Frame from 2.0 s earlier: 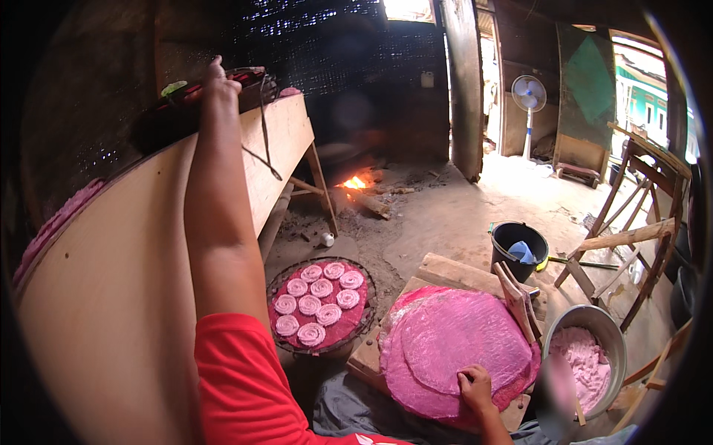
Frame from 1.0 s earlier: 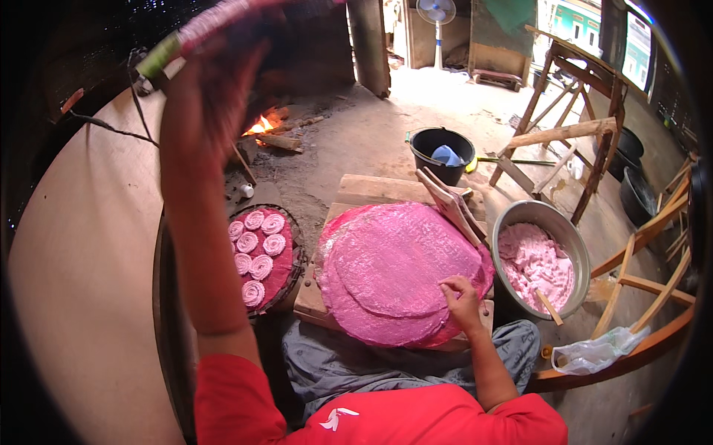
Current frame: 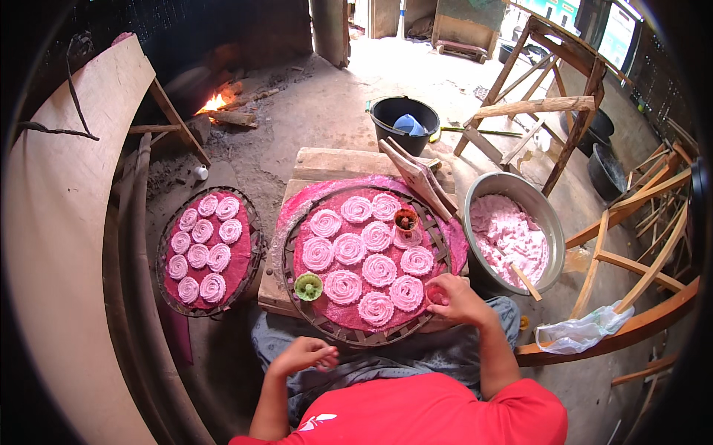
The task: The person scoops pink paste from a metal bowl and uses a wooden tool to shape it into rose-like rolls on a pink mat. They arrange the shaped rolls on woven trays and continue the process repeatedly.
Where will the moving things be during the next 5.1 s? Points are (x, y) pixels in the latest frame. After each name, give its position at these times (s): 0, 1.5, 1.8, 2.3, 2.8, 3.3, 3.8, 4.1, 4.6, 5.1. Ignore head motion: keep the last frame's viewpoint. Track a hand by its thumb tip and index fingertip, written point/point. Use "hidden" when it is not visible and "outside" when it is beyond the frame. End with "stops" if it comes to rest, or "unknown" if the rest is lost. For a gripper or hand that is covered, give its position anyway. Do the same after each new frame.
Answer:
small brown-orange cup: (405, 220) (300, 267) (235, 259) (171, 225) stops
small red cup: (437, 294) (309, 268) (242, 259) (206, 229) (183, 208) (244, 254) stops
left hand: (331, 345)/(333, 344) (264, 276)/(271, 256) (230, 254)/(239, 248) (167, 228)/(162, 229) (178, 213)/(173, 214) (248, 246)/(241, 239) (299, 250)/(293, 248) (303, 243)/(297, 242) (300, 240)/(296, 244) (290, 237)/(286, 238)
right hand: (426, 308)/(429, 281) (312, 282)/(298, 247) (296, 284)/(286, 233) (515, 237)/(519, 226) (512, 244)/(514, 236) (473, 246)/(473, 240) (434, 248)/(440, 248) (428, 243)/(434, 244) (424, 242)/(426, 243) (418, 240)/(417, 238)

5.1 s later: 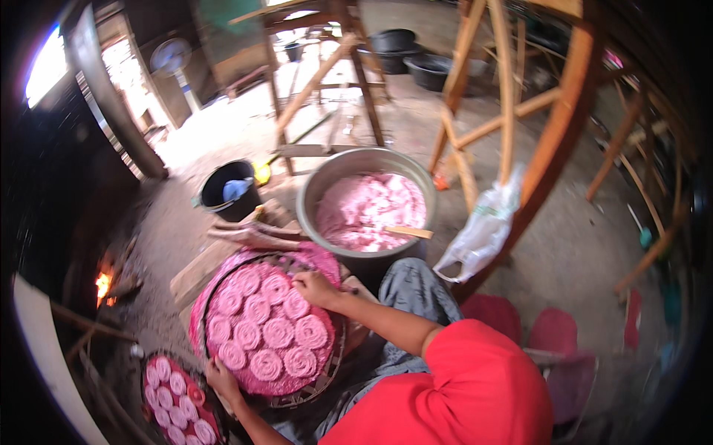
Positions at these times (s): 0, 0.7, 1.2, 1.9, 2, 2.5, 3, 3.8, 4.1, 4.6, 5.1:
round woven bamboo tray: (271, 332) (270, 325) (272, 331) (275, 331) (275, 333) (280, 330) (271, 330) (132, 241) (117, 244) (86, 251) (59, 257)
pink mat with rose-shaped rolls: (267, 328) (266, 323) (267, 328) (269, 329) (269, 331) (271, 329) (260, 330) (112, 246) hidden hidden hidden
left hand: (214, 356)/(214, 358) (212, 352)/(205, 349) (217, 356)/(218, 360) (221, 358)/(221, 358) (221, 357)/(222, 359) (223, 357)/(224, 359) (213, 353)/(211, 355) (195, 373)/(204, 360) (220, 381)/(225, 372) (241, 384)/(240, 375) (255, 374)/(243, 370)
right hand: (293, 282)/(293, 280) (295, 283)/(295, 281) (297, 282)/(297, 279) (301, 280)/(303, 278) (303, 280)/(304, 278) (339, 288)/(347, 289) (339, 324)/(331, 324) (255, 174)/(243, 158) unknown

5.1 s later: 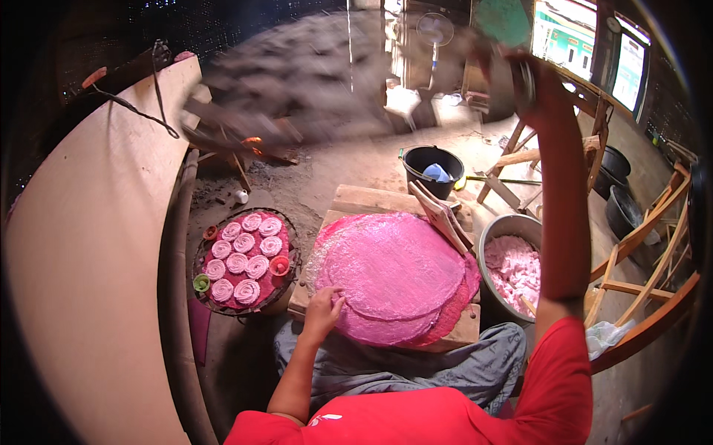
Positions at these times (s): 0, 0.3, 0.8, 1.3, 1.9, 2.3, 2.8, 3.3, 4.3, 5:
round woven bamboo tray: (351, 83) (441, 231) (455, 312) (392, 291) (390, 281) stops
plain round pink mat: (394, 268) (388, 272) (397, 240) (395, 253) (392, 281) (392, 274) stops
wooden press handle with white plunger: (439, 217) (439, 217) (439, 217) (439, 217) (434, 211) (432, 205) (376, 277) (369, 276) (395, 284) (389, 276)
wooden press handle with orange nozzle: (449, 214) (449, 214) (449, 214) (449, 214) (444, 210) (438, 217) (373, 293) (366, 293) (392, 299) (389, 296)
left hand: (344, 298)/(339, 287) (388, 318)/(388, 305) (372, 216)/(370, 218) (395, 297)/(399, 289) (400, 341)/(396, 326) (376, 274)/(368, 256) (301, 239)/(318, 244) (295, 240)/(310, 245) (323, 243)/(334, 256) (295, 229)/(304, 246)
right hand: (514, 56)/(499, 54) (530, 245)/(522, 240) (538, 319)/(530, 308) (453, 301)/(449, 288) (445, 237)/(462, 224) (450, 232)/(458, 230) (412, 277)/(408, 309) (406, 275)/(418, 316) (434, 288)/(438, 318) (396, 298)/(386, 307)

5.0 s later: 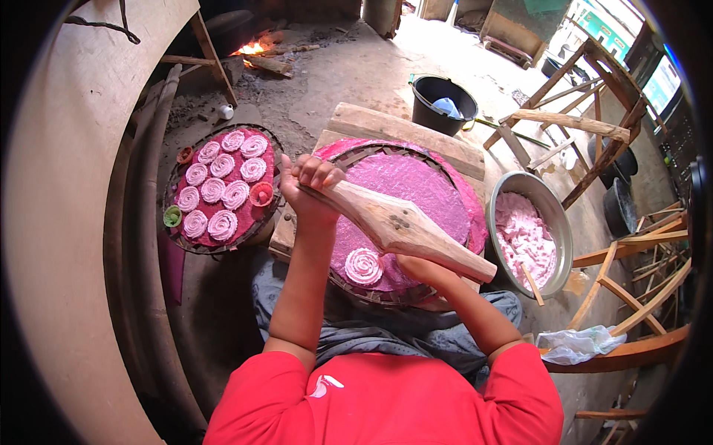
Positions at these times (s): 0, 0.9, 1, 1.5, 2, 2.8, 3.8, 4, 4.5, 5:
wooden press handle with white plunger: (397, 224) (425, 279) (460, 294) (512, 233) (500, 188) (400, 152) (329, 163) (284, 160) (338, 160) (321, 168)
wooden press handle with orange nozzle: (391, 246) (431, 301) (472, 314) (476, 258) (442, 157) (418, 135) (423, 181) (384, 152) (393, 160) (397, 128)
flat wooden spatula: (533, 285) (533, 285) (533, 285) (533, 285) (533, 285) (515, 255) (486, 211) (532, 195) (510, 206) (468, 190)
left hand: (284, 153)/(294, 176) (419, 312)/(424, 302) (437, 311)/(429, 311) (425, 282)/(437, 276) (427, 176)/(432, 153) (416, 154)/(416, 132) (411, 184)/(408, 161) (387, 153)/(375, 136) (404, 160)/(392, 142) (398, 119)/(388, 116)
right hand: (394, 243)/(381, 250) (449, 243)/(433, 268) (444, 218)/(413, 245) (451, 185)/(458, 153) (522, 201)/(505, 195) (509, 269)/(506, 268) (490, 227)/(475, 204) (535, 232)/(524, 205) (506, 229)/(499, 205) (463, 217)/(463, 182)

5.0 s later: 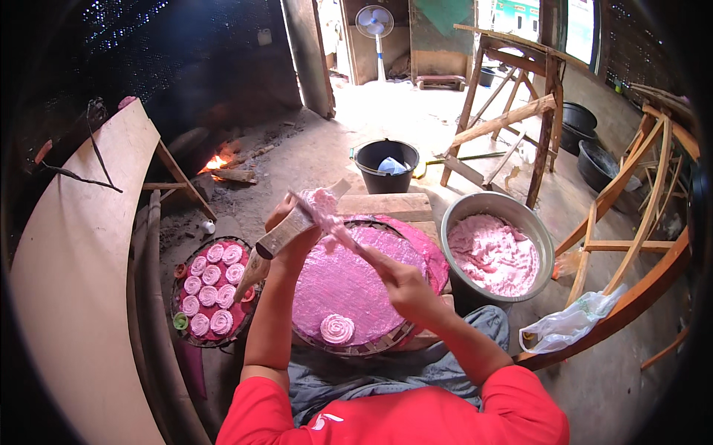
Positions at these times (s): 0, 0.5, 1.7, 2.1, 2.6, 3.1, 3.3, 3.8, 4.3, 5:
wooden press handle with white plunger: (262, 261) (262, 254) (372, 268) (377, 254) (389, 268) (371, 269) (378, 265) (371, 274) (379, 287) (389, 268)
wooden press handle with orange nozzle: (304, 217) (307, 213) (336, 314) (346, 288) (380, 293) (366, 292) (374, 287) (368, 295) (376, 307) (381, 287)
flat wooden spatula: (354, 245) (373, 253) (500, 289) stops
left hand: (316, 206)/(308, 206) (315, 202)/(311, 201) (361, 328)/(358, 312) (371, 312)/(380, 285) (313, 233)/(330, 229) (295, 239)/(308, 237) (291, 234)/(310, 232) (292, 236)/(304, 238) (292, 250)/(300, 256) (303, 224)/(321, 230)
right hand: (382, 264)/(369, 237) (413, 273)/(400, 259) (386, 324)/(386, 257) (427, 284)/(384, 307) (419, 271)/(409, 300) (406, 274)/(409, 306) (408, 275)/(415, 303) (403, 285)/(411, 310) (400, 296)/(370, 305) (435, 263)/(411, 293)

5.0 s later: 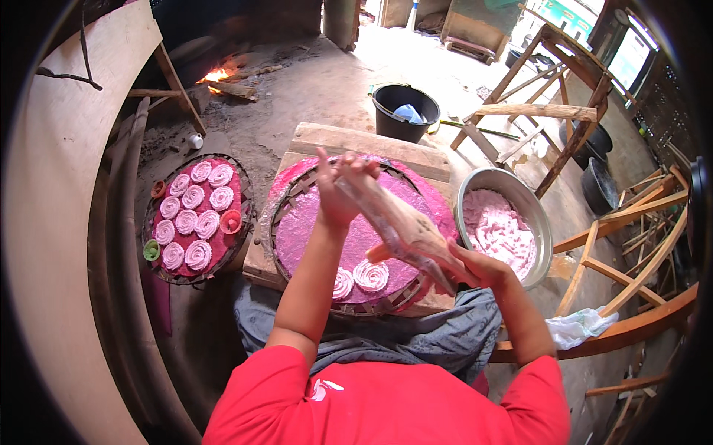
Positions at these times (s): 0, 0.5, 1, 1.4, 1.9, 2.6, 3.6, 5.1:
wooden press handle with white plunger: (410, 226) (430, 221) (437, 229) (414, 233) (414, 230) (370, 284) (458, 197) (303, 160)
wooden press handle with orange nozzle: (397, 245) (422, 239) (430, 247) (407, 251) (407, 250) (371, 306) (320, 195) (379, 177)
flat wooden spatula: (502, 274) (502, 274) (502, 274) (502, 274) (502, 274) (502, 274) (502, 274) (504, 223)
left hand: (319, 154)/(342, 165) (346, 159)/(365, 167) (347, 161)/(365, 171) (334, 166)/(347, 179) (327, 167)/(334, 181) (401, 309)/(411, 290) (353, 205)/(348, 193) (377, 179)/(373, 160)
right hand: (457, 233)/(422, 257) (458, 229)/(456, 264) (462, 236)/(468, 276) (453, 233)/(438, 270) (408, 257)/(400, 265) (445, 275)/(430, 286) (537, 172)/(519, 171) (515, 244)/(509, 235)

